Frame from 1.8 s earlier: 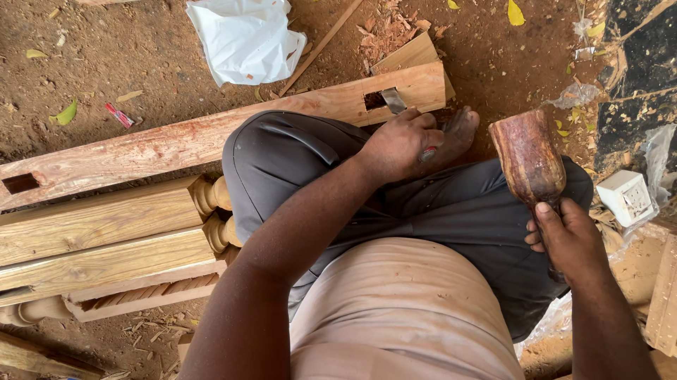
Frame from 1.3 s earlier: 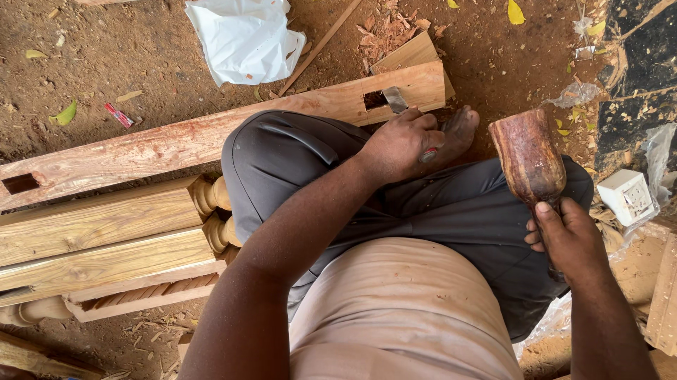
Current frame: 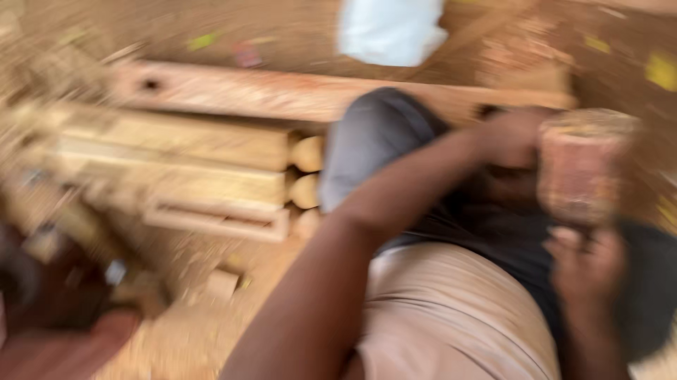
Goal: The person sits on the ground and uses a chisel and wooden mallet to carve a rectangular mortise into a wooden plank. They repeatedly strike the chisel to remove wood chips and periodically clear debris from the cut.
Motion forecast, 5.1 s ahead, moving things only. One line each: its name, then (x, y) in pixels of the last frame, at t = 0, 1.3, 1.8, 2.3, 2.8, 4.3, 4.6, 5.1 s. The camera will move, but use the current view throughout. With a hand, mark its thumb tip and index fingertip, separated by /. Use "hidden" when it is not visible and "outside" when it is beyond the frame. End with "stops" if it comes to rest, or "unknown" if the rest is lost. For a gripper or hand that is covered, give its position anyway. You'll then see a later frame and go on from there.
chisel with red and green handle: hidden (560, 106) (553, 106) (547, 107) (544, 102) (461, 86) (464, 91) (585, 110)
wooden mallet: (582, 188) (634, 170) (609, 134) (637, 143) (667, 180) (672, 228) (667, 212) (671, 217)
long reddish wooden plank with mortises: (328, 97) (328, 97) (328, 97) (328, 97) (328, 97) (352, 78) (360, 73) (400, 65)
left hand: (541, 157)/(572, 132) (558, 129)/(578, 112) (549, 125)/(571, 95) (538, 131)/(552, 110) (538, 134)/(549, 114) (477, 96)/(492, 48) (474, 109)/(485, 73) (594, 128)/(591, 119)
right hand: (567, 229)/(579, 208) (620, 205)/(637, 182) (604, 194)/(601, 185) (608, 200)/(610, 188) (601, 212)/(605, 195) (658, 263)/(639, 263) (656, 255)/(638, 259) (659, 261)/(638, 264)

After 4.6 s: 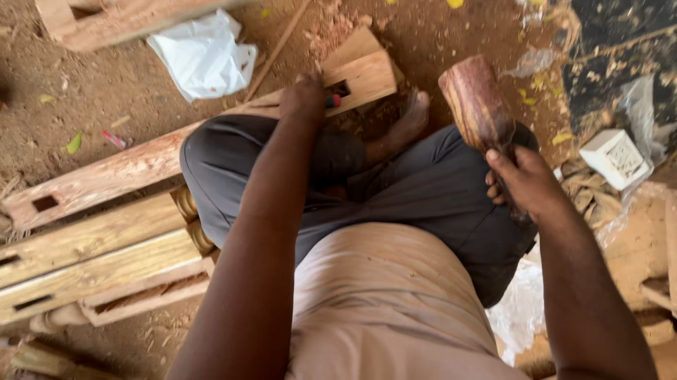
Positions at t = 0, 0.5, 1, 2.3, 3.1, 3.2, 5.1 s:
chisel with red and green handle: (305, 103) (360, 79) (374, 106) (375, 106) (374, 104) (374, 105) hidden
wooden mallet: (482, 119) (491, 121) (492, 124) (495, 123) (495, 123) (495, 123) (422, 110)
long reddish wooden plank with mortises: (196, 134) (219, 124) stops
left hand: (321, 112)/(311, 82) (376, 89)/(370, 83) (387, 135)/(400, 120) (385, 138)/(403, 119) (384, 139)/(403, 118) (382, 143)/(403, 119) (389, 84)/(385, 89)
right hand: (493, 156)/(490, 166) (500, 160)/(494, 169) (498, 157)/(496, 170) (501, 155)/(498, 170) (501, 156)/(498, 170) (500, 155)/(497, 170) (430, 136)/(440, 118)

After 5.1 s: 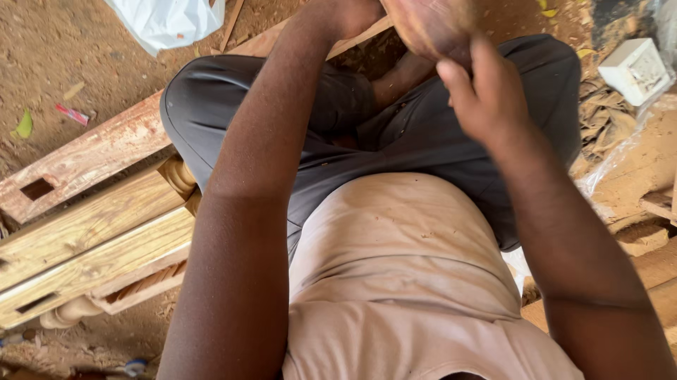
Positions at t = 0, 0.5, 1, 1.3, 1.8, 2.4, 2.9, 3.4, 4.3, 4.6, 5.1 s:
chisel with red and green handle: hidden outside outside outside (372, 34) (369, 36) (368, 37) (368, 41) outside outside outside
wooden mallet: (439, 30) (444, 11) outside outside (498, 36) (523, 46) (525, 44) (523, 47) (432, 2) outside (445, 1)
left hand: outside/(382, 6) (389, 12)/outside (385, 13)/(377, 3) (381, 10)/outside (383, 54)/(386, 29) (394, 77)/(404, 56) (394, 76)/(404, 50) (390, 77)/(404, 50) (369, 5)/outside (371, 2)/outside (373, 4)/outside
right hand: (452, 63)/(463, 38) (449, 60)/(453, 52) (470, 60)/(465, 35) (433, 62)/(441, 42) (503, 99)/(499, 100) (521, 98)/(523, 103) (521, 95)/(524, 102) (522, 95)/(524, 103) (435, 55)/(441, 37) (431, 53)/(432, 49) (437, 58)/(436, 36)

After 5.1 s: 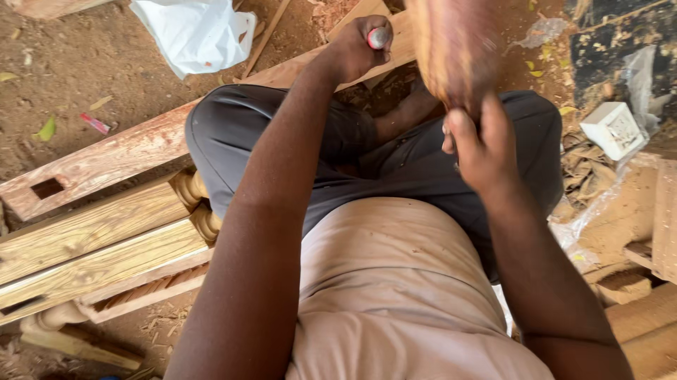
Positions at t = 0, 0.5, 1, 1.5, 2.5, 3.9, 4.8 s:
chisel with red and green handle: (377, 39) (387, 78) (360, 16) (391, 45) (370, 70) hidden (349, 67)
wooden mallet: (457, 61) (484, 108) (513, 105) (514, 90) (500, 91) (506, 97) (522, 114)
left hand: (389, 56)/(384, 45) (383, 92)/(390, 82) (387, 12)/(379, 2) (405, 58)/(405, 43) (384, 82)/(383, 69) (392, 92)/(389, 78) (338, 107)/(353, 90)
right hand: (449, 105)/(448, 88) (496, 159)/(499, 162) (514, 150)/(514, 153) (511, 156)/(502, 143) (470, 143)/(457, 132) (506, 141)/(502, 149) (515, 153)/(516, 158)

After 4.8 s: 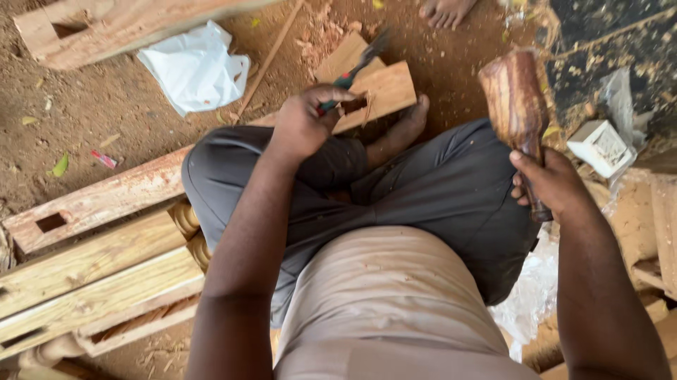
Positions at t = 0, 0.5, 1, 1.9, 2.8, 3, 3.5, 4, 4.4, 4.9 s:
chisel with red and green handle: (348, 77) (339, 88) (343, 74) (374, 99) hidden hidden (385, 98) (388, 80) (396, 92) (396, 111)
wooden mallet: (518, 118) (516, 117) (516, 116) (506, 98) (428, 118) (422, 109) (476, 113) (516, 110) (501, 138) (512, 116)
left hand: (340, 114)/(353, 98) (351, 82)/(341, 66) (371, 80)/(362, 71) (383, 107)/(385, 98) (396, 93)/(399, 75) (398, 93)/(399, 73) (402, 105)/(395, 95) (406, 87)/(396, 66) (392, 105)/(399, 84) (389, 123)/(390, 110)
right hand: (515, 156)/(516, 161) (514, 154)/(516, 161) (514, 154)/(517, 161) (508, 144)/(509, 146) (442, 158)/(450, 131) (438, 154)/(444, 142) (480, 128)/(480, 118) (506, 135)/(506, 122) (508, 170)/(507, 172) (513, 149)/(517, 152)

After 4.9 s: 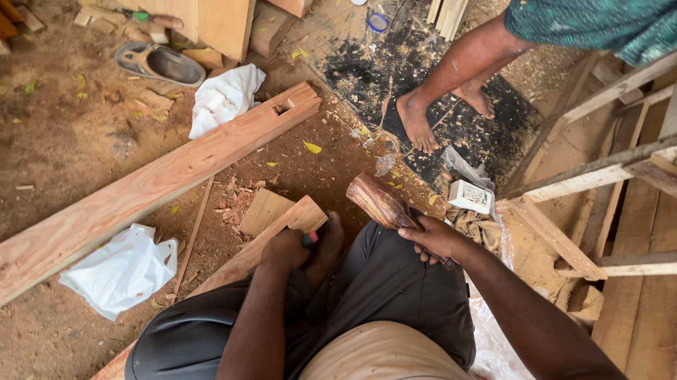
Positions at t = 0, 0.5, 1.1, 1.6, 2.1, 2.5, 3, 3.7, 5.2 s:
chisel with red and green handle: (307, 240) (306, 246) (336, 259) (313, 252) (311, 241) (314, 244) (313, 249) (308, 247) hidden
wooden mallet: (389, 209) (390, 217) (407, 217) (404, 202) (437, 225) (378, 213) (416, 238) (364, 229) (358, 237)
left hand: (305, 251)/(302, 240) (315, 247)/(310, 237) (352, 264)/(352, 248) (338, 245)/(328, 238) (327, 238)/(317, 232) (335, 239)/(326, 233) (336, 233)/(328, 233) (334, 235)/(322, 230) (329, 242)/(320, 235)
right hand: (402, 232)/(408, 231) (407, 239)/(413, 241) (422, 240)/(428, 243) (421, 228)/(422, 232) (431, 247)/(426, 241) (388, 259)/(388, 250) (422, 257)/(412, 240) (377, 246)/(386, 241) (382, 261)/(383, 252)

